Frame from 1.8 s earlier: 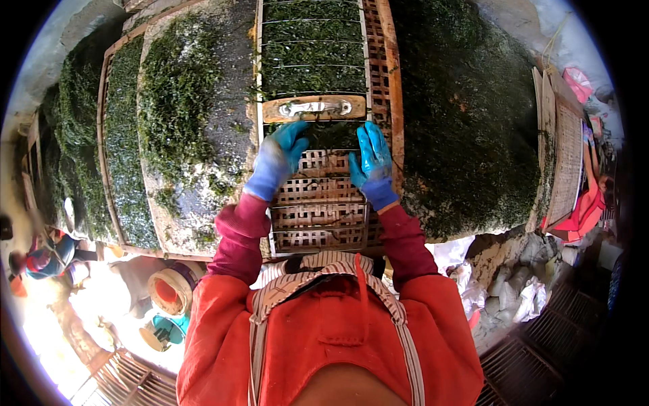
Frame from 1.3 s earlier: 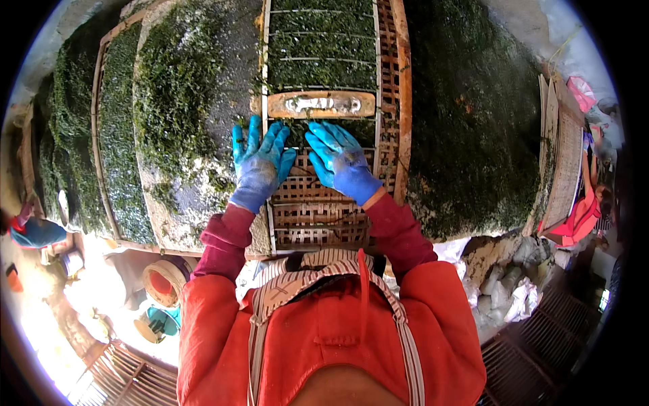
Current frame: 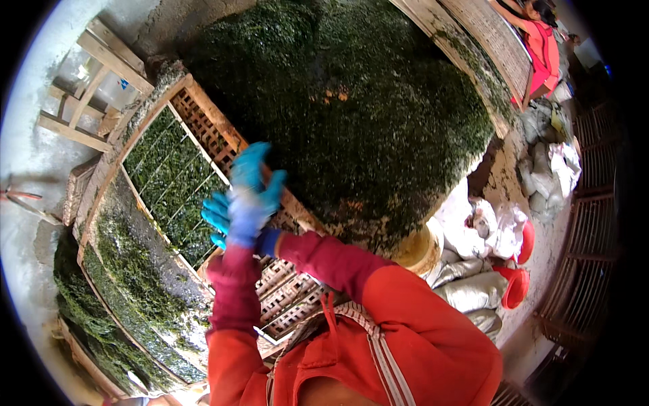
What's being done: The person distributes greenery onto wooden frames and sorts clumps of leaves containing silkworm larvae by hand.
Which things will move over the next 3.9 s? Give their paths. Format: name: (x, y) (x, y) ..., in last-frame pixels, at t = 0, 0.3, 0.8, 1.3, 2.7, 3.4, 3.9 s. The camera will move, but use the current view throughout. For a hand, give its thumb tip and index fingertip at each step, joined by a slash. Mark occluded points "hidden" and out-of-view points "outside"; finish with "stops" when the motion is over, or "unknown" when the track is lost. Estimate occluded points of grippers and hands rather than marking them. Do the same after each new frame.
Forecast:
bunch of wet green strands: hidden hidden (319, 147) (321, 54) (329, 134) (233, 291) (256, 261)
left hand: (276, 183)/(261, 150) (296, 153)/(303, 109) (320, 155)/(315, 137) (311, 80)/(303, 50) (314, 161)/(309, 155) (204, 299)/(200, 279) (235, 265)/(196, 259)
right hand: (234, 215)/(214, 209) (330, 243)/(323, 225) (377, 201)/(371, 191) (347, 88)/(326, 88) (355, 141)/(346, 145) (253, 285)/(254, 280) (265, 242)/(269, 236)

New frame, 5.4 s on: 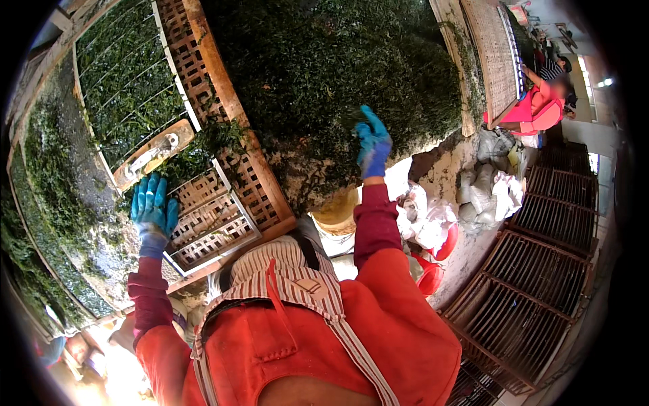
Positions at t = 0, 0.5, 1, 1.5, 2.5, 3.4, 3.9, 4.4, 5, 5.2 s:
bunch of wet green strands: (193, 157) (165, 176) (145, 189) (144, 188) (120, 210) stops
left hand: (171, 200)/(163, 177) (176, 201)/(173, 187) (174, 212)/(162, 193) (169, 207)/(162, 183) (163, 203)/(147, 184) (192, 189)/(185, 171) (133, 197)/(112, 198) (162, 206)/(147, 187) (169, 202)/(154, 181) (160, 205)/(140, 185)
right hand: (359, 129)/(366, 106) (318, 135)/(317, 93) (219, 163)/(197, 154) (196, 189)/(178, 181) (213, 172)/(206, 159) (214, 126)/(200, 116) (223, 169)/(205, 160) (195, 181)/(159, 160) (201, 188)/(183, 177) (203, 181)/(184, 170)

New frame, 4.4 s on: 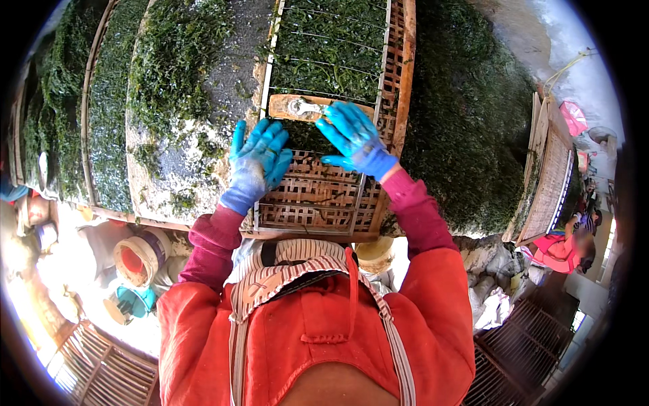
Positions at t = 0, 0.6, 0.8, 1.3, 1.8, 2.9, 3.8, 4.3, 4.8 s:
wooden press board with metal handle: (316, 110) (316, 110) (316, 110) (316, 110) (316, 110) (303, 129) (326, 135) stops
left hand: (286, 156)/(285, 131) (297, 158)/(296, 130) (294, 155)/(293, 125) (327, 166)/(335, 139) (300, 119)/(303, 92) (423, 125)/(418, 96) (459, 118)/(456, 106) (475, 148)/(478, 137) (427, 60)/(409, 24)
right hand: (325, 156)/(320, 119) (327, 166)/(320, 147) (332, 161)/(324, 142) (340, 163)/(337, 146) (358, 156)/(358, 132) (343, 114)/(329, 93) (437, 144)/(451, 131) (479, 157)/(486, 147) (445, 65)/(449, 38)

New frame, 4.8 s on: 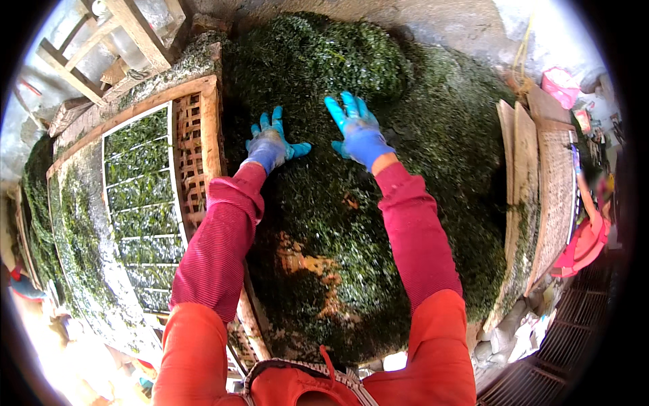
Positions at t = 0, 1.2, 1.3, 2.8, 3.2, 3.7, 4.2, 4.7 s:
bunch of wet green strands: hidden (358, 165) (366, 160) (458, 198) (324, 284) (289, 385) (173, 318) (199, 335)
left hand: (310, 152)/(276, 110) (324, 161)/(324, 115) (318, 145)/(313, 104) (389, 254)/(400, 222) (284, 312)/(293, 311) (275, 379)/(306, 369) (124, 308)/(120, 298) (171, 322)/(149, 303)
right hand: (340, 144)/(333, 100) (374, 259)/(401, 186) (376, 259)/(413, 179) (389, 255)/(381, 227) (343, 311)/(339, 300) (298, 400)/(297, 389) (208, 330)/(219, 325) (315, 318)/(314, 307)

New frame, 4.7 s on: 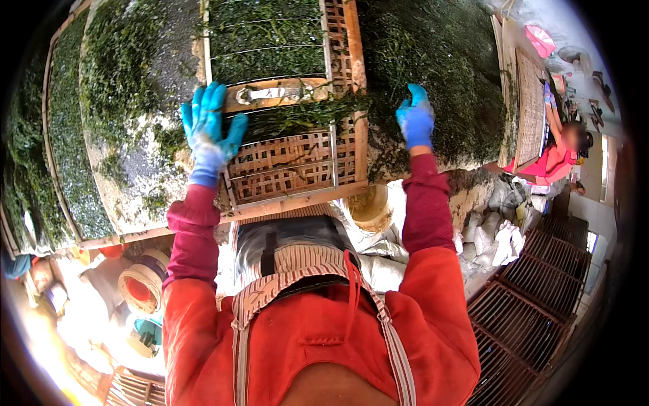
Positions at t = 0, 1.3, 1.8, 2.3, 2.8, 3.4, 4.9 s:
bunch of wet green strands: (289, 118) (310, 116) (265, 123) (284, 124) (257, 125) (261, 121) (224, 131)
left hand: (242, 117)/(224, 84) (255, 151)/(261, 129) (261, 162)/(266, 143) (285, 156)/(282, 133) (324, 149)/(320, 126) (285, 141)/(284, 133) (245, 174)/(255, 161)
right hand: (400, 96)/(400, 84) (484, 148)/(488, 138) (330, 116)/(306, 105) (305, 145)/(299, 129) (346, 125)/(342, 91) (352, 69)/(347, 57) (267, 139)/(242, 132)

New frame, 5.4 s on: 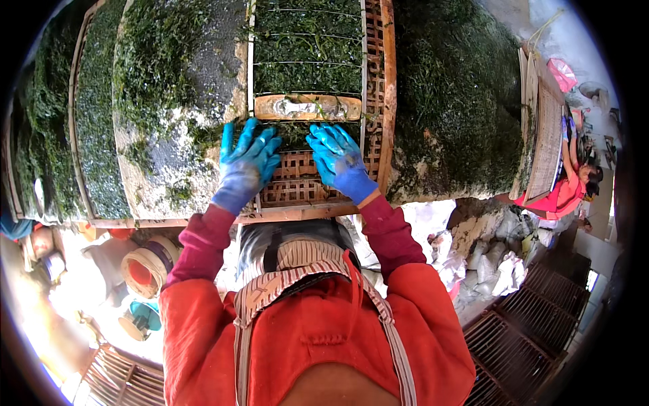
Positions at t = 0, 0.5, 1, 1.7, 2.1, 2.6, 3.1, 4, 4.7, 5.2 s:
wooden press board with metal handle: (307, 108) (307, 108) (307, 108) (307, 108) (307, 108) (307, 108) (307, 108) (320, 110) (307, 125) (299, 135)
bunch of wet green strands: (293, 136) (311, 132) (328, 134) (315, 130) stops
left hand: (279, 158)/(279, 137) (238, 142)/(231, 119) (217, 130)/(202, 112) (216, 169)/(191, 155) (260, 168)/(258, 147) (297, 163)/(294, 135) (274, 167)/(267, 137) (304, 109)/(296, 102) (403, 115)/(430, 83) (409, 98)/(417, 95)
right hand: (317, 156)/(308, 138) (270, 158)/(262, 141) (270, 152)/(265, 137) (269, 145)/(253, 139) (285, 154)/(271, 140) (307, 152)/(300, 137) (328, 138)/(331, 118) (396, 133)/(399, 122) (311, 118)/(295, 105) (420, 179)/(423, 170)

